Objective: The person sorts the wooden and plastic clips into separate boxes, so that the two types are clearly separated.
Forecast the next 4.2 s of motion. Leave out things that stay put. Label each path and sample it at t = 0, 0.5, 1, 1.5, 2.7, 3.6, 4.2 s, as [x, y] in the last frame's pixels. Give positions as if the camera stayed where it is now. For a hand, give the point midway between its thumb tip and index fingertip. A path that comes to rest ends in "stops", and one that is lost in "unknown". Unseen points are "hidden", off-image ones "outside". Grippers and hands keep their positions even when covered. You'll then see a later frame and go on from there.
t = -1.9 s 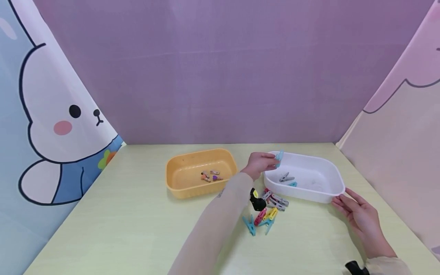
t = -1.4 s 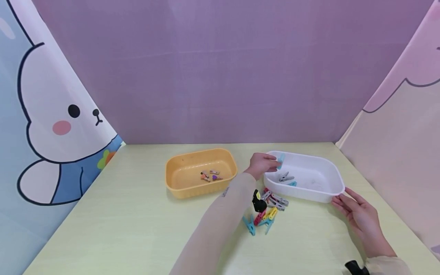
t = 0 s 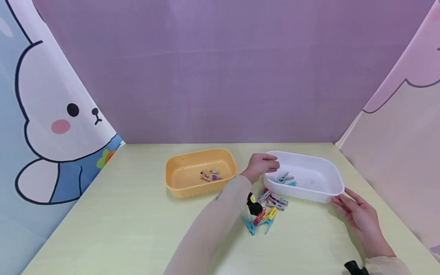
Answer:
left hand: [278, 162] [274, 166] [268, 183] [255, 199] [252, 219] [251, 223] [251, 217]

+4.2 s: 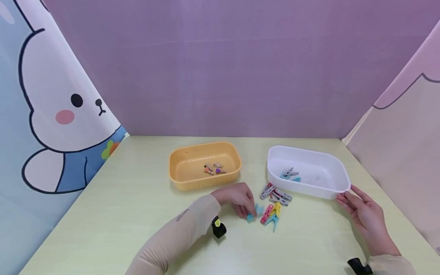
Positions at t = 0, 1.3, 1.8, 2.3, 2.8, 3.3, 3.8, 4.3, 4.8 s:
light blue plastic clip: [255, 213] [266, 178] [270, 167] [276, 158] [281, 152] [285, 149] [289, 152] [290, 156] [289, 159]
left hand: [254, 213] [265, 178] [269, 168] [275, 160] [281, 152] [285, 149] [288, 153] [286, 157] [283, 160]

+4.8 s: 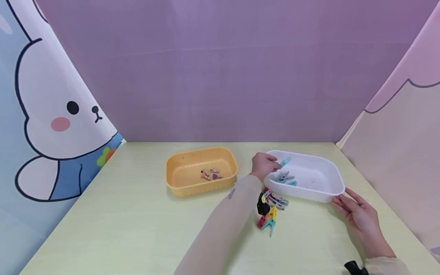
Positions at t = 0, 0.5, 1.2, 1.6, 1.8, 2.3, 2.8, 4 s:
light blue plastic clip: [284, 163] [282, 181] stops
left hand: [279, 163] [277, 163] [280, 163] [278, 169] [275, 174] [268, 186] [262, 193] [262, 197]

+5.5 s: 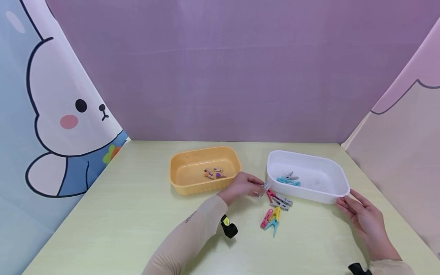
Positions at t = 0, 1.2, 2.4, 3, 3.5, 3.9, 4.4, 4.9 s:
gray plastic clip: [265, 189] [276, 166] [284, 162] [283, 164] [276, 172] stops
left hand: [265, 188] [276, 167] [284, 162] [284, 163] [283, 164] [286, 166] [280, 182] [271, 198]

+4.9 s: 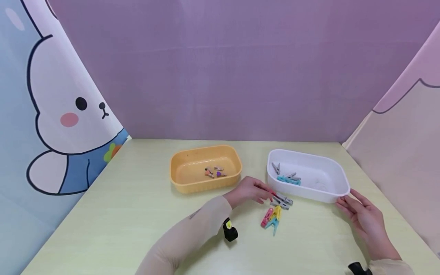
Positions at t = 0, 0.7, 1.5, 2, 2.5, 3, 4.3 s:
pink plastic clip: [267, 218] [267, 217] [265, 215] [261, 207] [262, 200] [269, 193] [283, 171]
left hand: [271, 195] [266, 216] [265, 217] [260, 208] [261, 201] [268, 192] [283, 170]

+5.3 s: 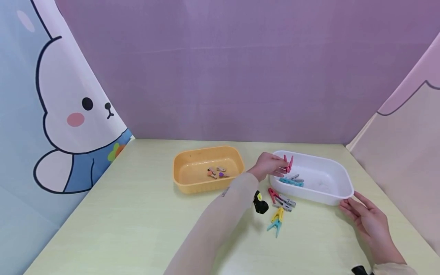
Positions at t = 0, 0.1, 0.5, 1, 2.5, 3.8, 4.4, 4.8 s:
pink plastic clip: [288, 164] [287, 165] [286, 167] [286, 176] stops
left hand: [288, 164] [287, 165] [285, 168] [284, 169] [280, 179] [275, 221] [275, 220] [275, 214]

